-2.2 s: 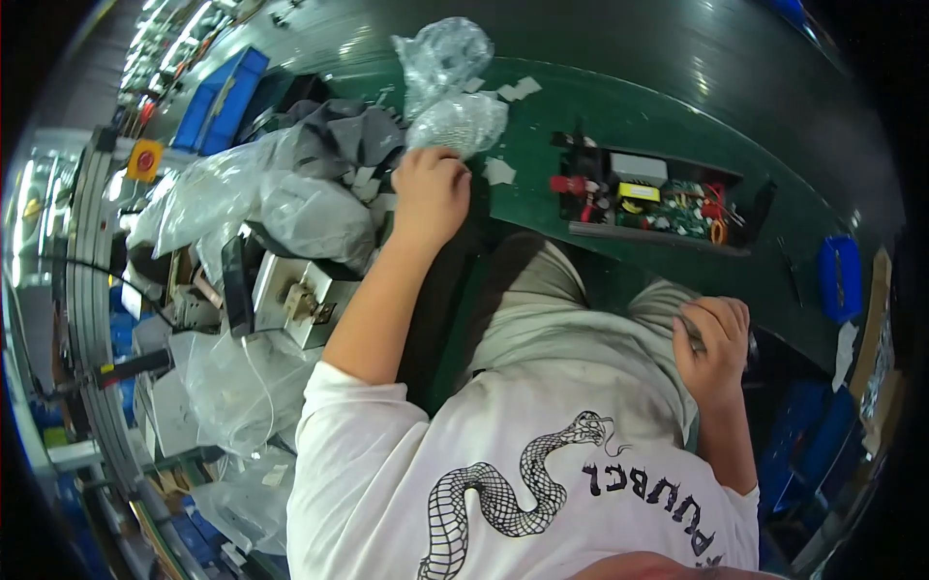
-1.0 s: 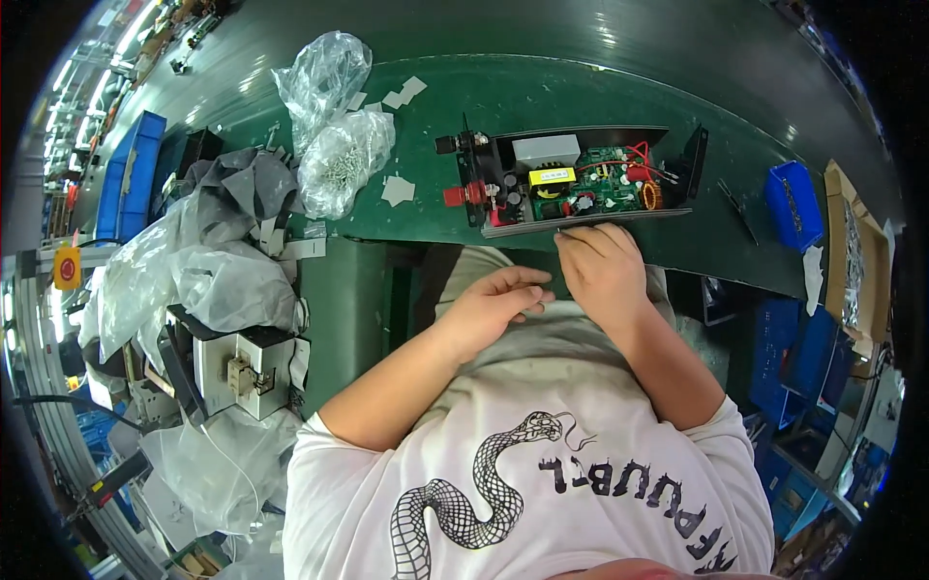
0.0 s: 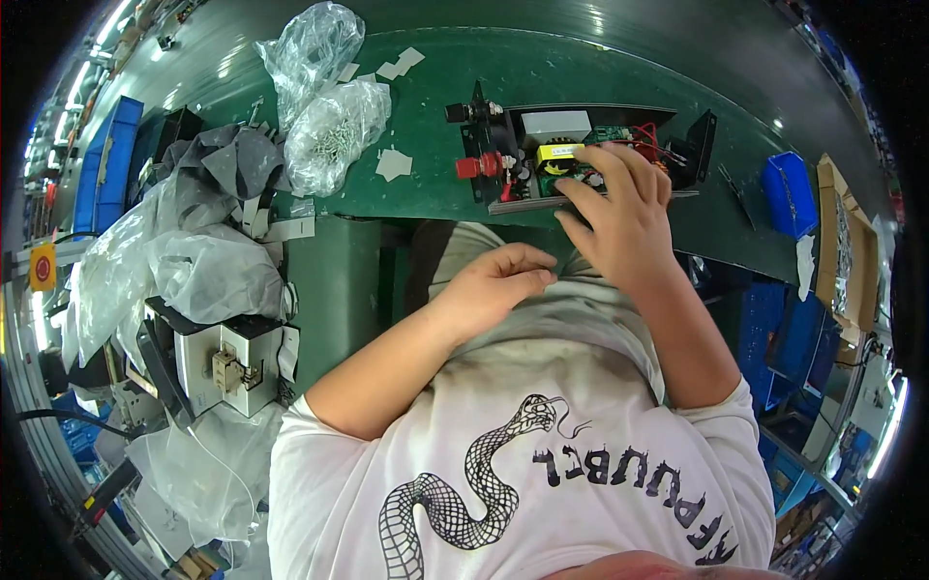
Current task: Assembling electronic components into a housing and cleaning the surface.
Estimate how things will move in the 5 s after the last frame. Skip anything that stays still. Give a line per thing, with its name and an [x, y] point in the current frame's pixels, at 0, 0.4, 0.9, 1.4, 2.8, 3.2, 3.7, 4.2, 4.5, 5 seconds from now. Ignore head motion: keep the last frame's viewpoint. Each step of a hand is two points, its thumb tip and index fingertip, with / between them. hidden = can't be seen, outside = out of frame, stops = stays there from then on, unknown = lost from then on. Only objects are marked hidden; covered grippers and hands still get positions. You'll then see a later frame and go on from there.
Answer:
black inverter housing with circuit board: [584, 157] [580, 152] outside hidden hidden hidden hidden hidden hidden hidden
gray cleaning cloth: [229, 165] [229, 165] [229, 165] [229, 165] [234, 127] [502, 104] [518, 135] [545, 106] [642, 137] [655, 181]
left hand: [546, 277]/[553, 266] [553, 281]/[560, 276] [545, 269]/[554, 258] [552, 276]/[563, 261] [204, 108]/[201, 109] [462, 127]/[470, 67] [448, 115]/[462, 94] [544, 182]/[537, 127] [605, 244]/[621, 191] [630, 198]/[627, 121]
right hand: [572, 211]/[580, 194] [573, 211]/[577, 202] [581, 36]/[584, 24] [513, 64]/[489, 22] [574, 181]/[572, 168] [473, 72]/[429, 67] [488, 207]/[490, 183] [558, 138]/[525, 122] [643, 98]/[621, 90] [653, 151]/[613, 114]

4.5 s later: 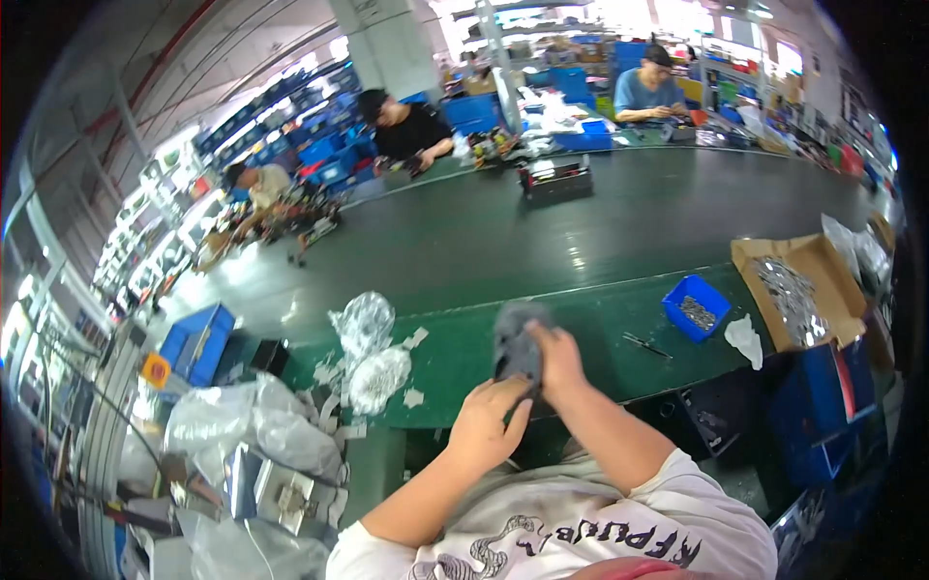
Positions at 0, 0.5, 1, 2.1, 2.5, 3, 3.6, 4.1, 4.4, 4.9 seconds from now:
gray cleaning cloth: [520, 345] [530, 363] [570, 354] [548, 374] [548, 373] [301, 373] stops
left hand: [521, 410]/[517, 378] [520, 378]/[510, 341] [505, 394]/[504, 370] [533, 409]/[533, 368] [517, 402]/[519, 360] [310, 377]/[288, 345] [445, 401]/[437, 374] [446, 397]/[441, 379] [442, 396]/[439, 384] [435, 398]/[429, 386]
right hand: [528, 324]/[519, 324] [524, 349]/[508, 340] [581, 321]/[561, 314] [546, 380]/[517, 366] [531, 399]/[527, 371] [683, 278]/[686, 273] [699, 299]/[700, 301] [689, 274]/[695, 276] [584, 292]/[591, 297] [524, 327]/[530, 331]

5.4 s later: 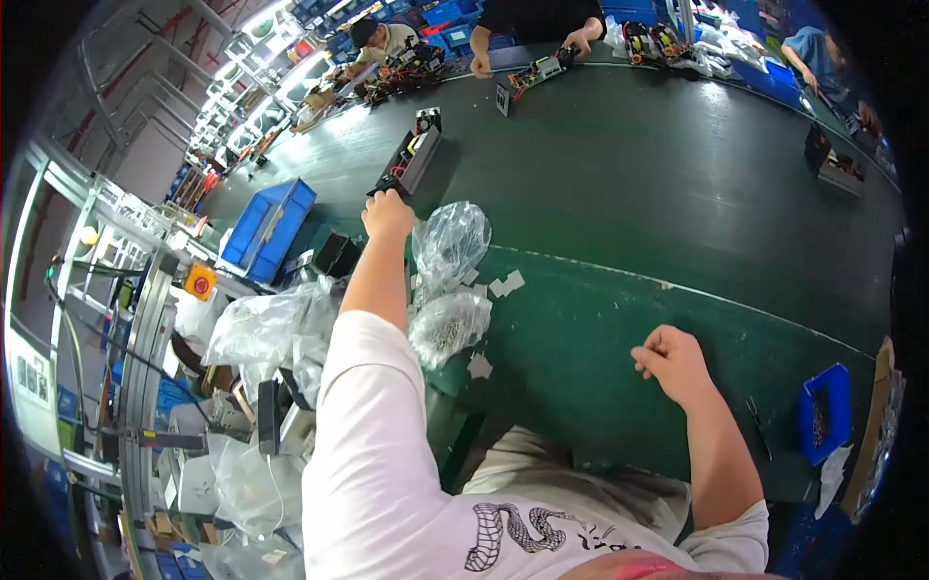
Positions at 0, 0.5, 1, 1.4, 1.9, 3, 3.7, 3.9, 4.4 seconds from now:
black inverter housing with circuit board: [411, 157] [425, 148] [439, 143] [468, 139] [656, 414] [595, 474] [650, 444] [645, 448] [588, 478]
left hand: [407, 203]/[396, 196] [431, 176]/[411, 169] [445, 170]/[428, 168] [463, 175]/[445, 171] [570, 363]/[542, 348] [568, 419]/[562, 412] [603, 320]/[596, 297] [588, 332]/[569, 303] [531, 436]/[502, 380]
right hand: [640, 351]/[649, 354] [656, 383]/[667, 380] [651, 385]/[664, 382] [643, 360]/[654, 360] [765, 287]/[760, 301] [694, 400]/[695, 413] [737, 392]/[737, 408] [741, 394]/[740, 411] [640, 479]/[643, 492]

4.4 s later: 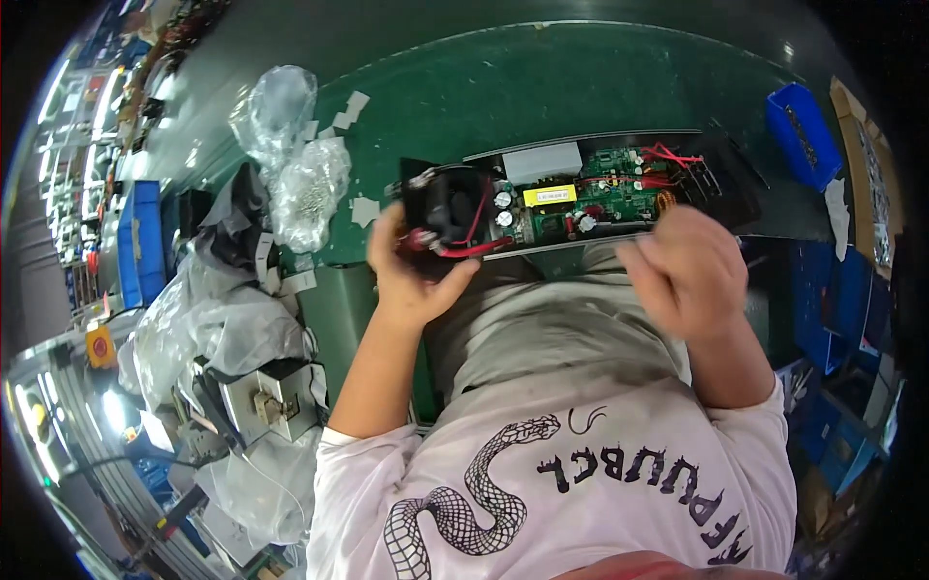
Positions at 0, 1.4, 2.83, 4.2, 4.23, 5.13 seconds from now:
black inverter housing with circuit board: [566, 199] [603, 214] [588, 198] [586, 202] [585, 203] [594, 195]
left hand: [468, 256]/[389, 204] [535, 251]/[535, 138] [491, 245]/[431, 134] [524, 226]/[481, 134] [531, 227]/[475, 131] [493, 252]/[388, 135]
right hand: [639, 240]/[654, 256] [657, 187]/[665, 182] [717, 199]/[701, 173] [769, 207]/[755, 200] [772, 208]/[757, 201] [676, 361]/[699, 334]

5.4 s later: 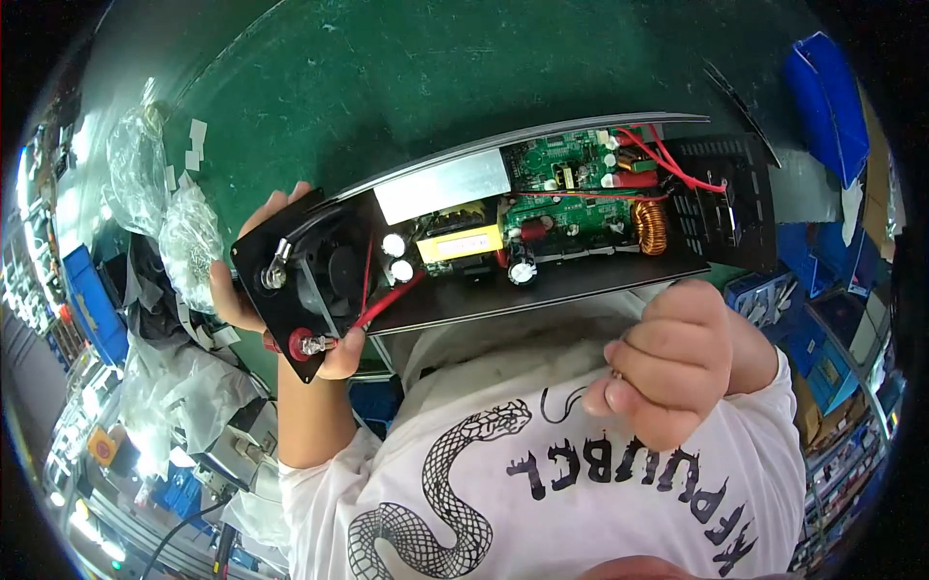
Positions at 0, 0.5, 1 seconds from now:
black inverter housing with circuit board: [496, 235] [471, 208] [471, 208]
left hand: [371, 338]/[194, 261] [275, 306]/[158, 308] [520, 370]/[557, 396]
right hand: [581, 392]/[617, 389] [643, 325]/[654, 336] [575, 338]/[569, 341]

